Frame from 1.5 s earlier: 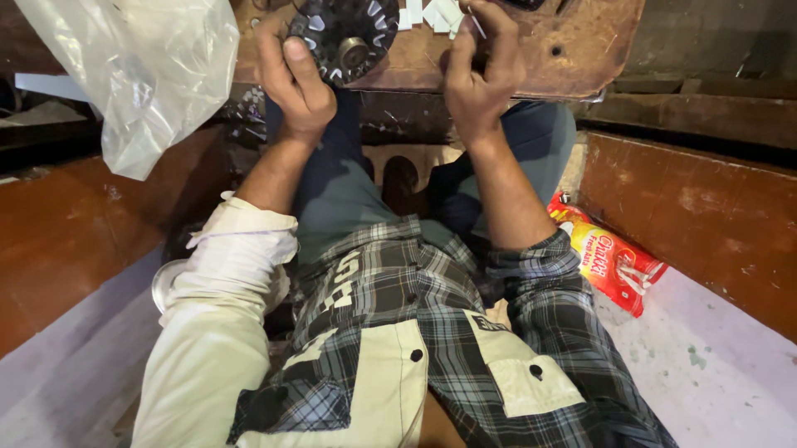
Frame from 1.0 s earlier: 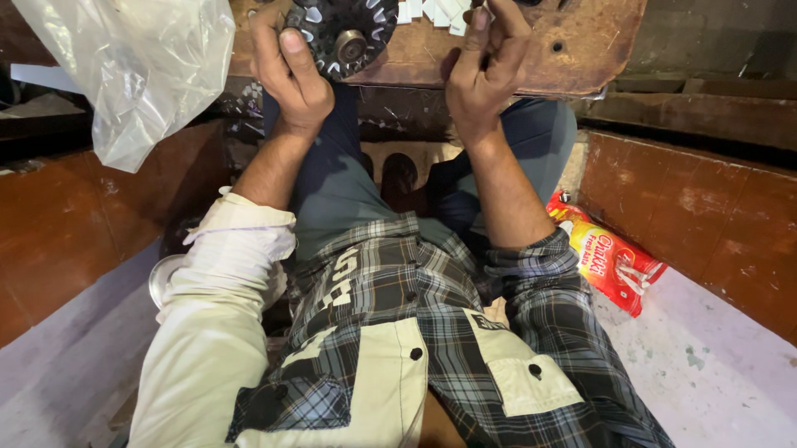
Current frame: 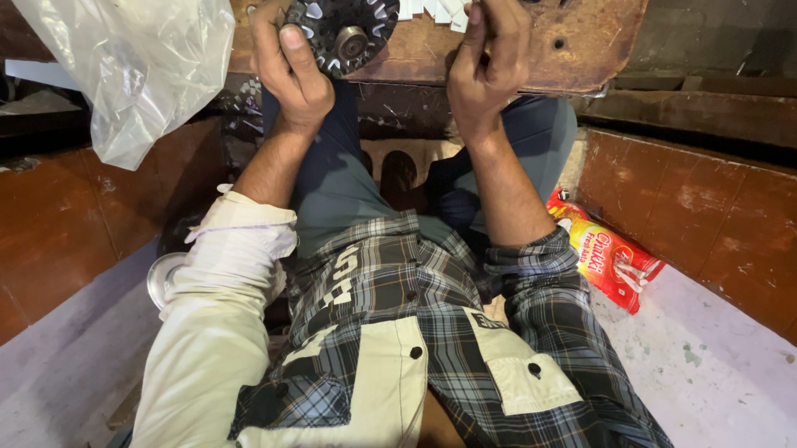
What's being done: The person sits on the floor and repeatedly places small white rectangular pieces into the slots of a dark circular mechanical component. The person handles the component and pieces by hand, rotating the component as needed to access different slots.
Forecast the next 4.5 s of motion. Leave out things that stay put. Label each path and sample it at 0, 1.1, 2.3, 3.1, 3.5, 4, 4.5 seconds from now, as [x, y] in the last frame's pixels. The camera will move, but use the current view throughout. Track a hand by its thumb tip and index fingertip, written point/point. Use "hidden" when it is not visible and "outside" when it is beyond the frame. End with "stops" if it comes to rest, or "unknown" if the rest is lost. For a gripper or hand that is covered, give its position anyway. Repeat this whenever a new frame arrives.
dark circular slotted stator: [344, 24] [344, 24] [344, 20] [356, 4] [355, 8] [360, 7] [362, 10]
small white insulation paper piece: [468, 9] [463, 11] hidden [426, 2] [370, 17] [357, 11] [356, 18]
left hand: [288, 33]/[292, 11] [289, 32]/[292, 7] [288, 30]/outside outside outside [350, 19]/outside [351, 24]/[348, 10]
right hand: [474, 13]/outside [472, 11]/outside [467, 8]/outside [430, 21]/[438, 1] [371, 36]/[380, 26] [362, 25]/[368, 8] [365, 26]/[362, 14]

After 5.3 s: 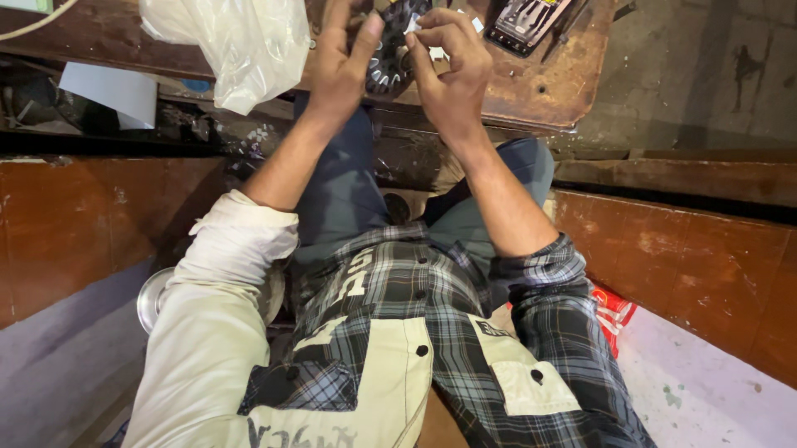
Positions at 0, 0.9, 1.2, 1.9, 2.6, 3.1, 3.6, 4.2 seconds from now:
dark circular slotted stator: [395, 44] [381, 48] [380, 50] [385, 55] [385, 53] [386, 54] [384, 54] [392, 58]
small white insulation paper piece: hidden hidden hidden hidden hidden hidden [455, 30] [404, 46]
left hand: [377, 27]/[376, 1] [367, 13]/[384, 11] [369, 15]/[385, 9] [367, 17]/[378, 15] [370, 42]/[363, 39] [374, 39]/[361, 46] [374, 41]/[363, 43] [396, 34]/[394, 28]
right hand: [411, 38]/[417, 37] [388, 27]/[400, 26] [389, 31]/[400, 30] [391, 36]/[397, 20] [475, 20]/[480, 24] [480, 35]/[472, 25] [472, 38]/[468, 28] [407, 47]/[416, 25]

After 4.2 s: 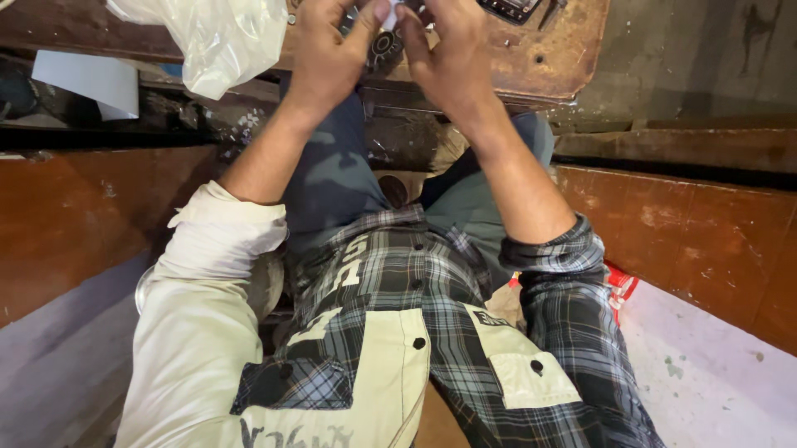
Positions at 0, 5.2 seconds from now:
left hand: [382, 2]/outside [336, 32]/[345, 6]
right hand: [394, 17]/outside [367, 36]/outside

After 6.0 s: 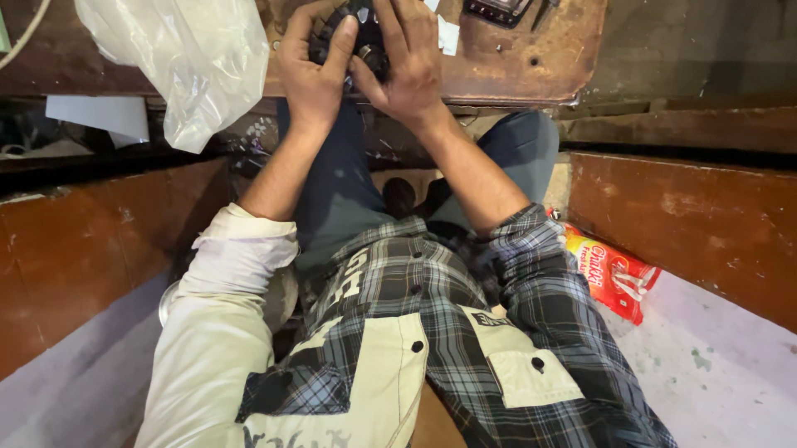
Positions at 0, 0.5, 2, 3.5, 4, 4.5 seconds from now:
dark circular slotted stator: [356, 40] [356, 34] [349, 60] hidden outside outside
left hand: [349, 24]/[340, 12] [349, 20]/[339, 4] [322, 13]/[341, 23] outside [298, 36]/[288, 14] [300, 37]/[286, 17]
right hand: [352, 57]/outside [350, 54]/outside [366, 91]/[377, 30] [356, 77]/[381, 7] [359, 63]/[385, 3] [362, 82]/[376, 37]

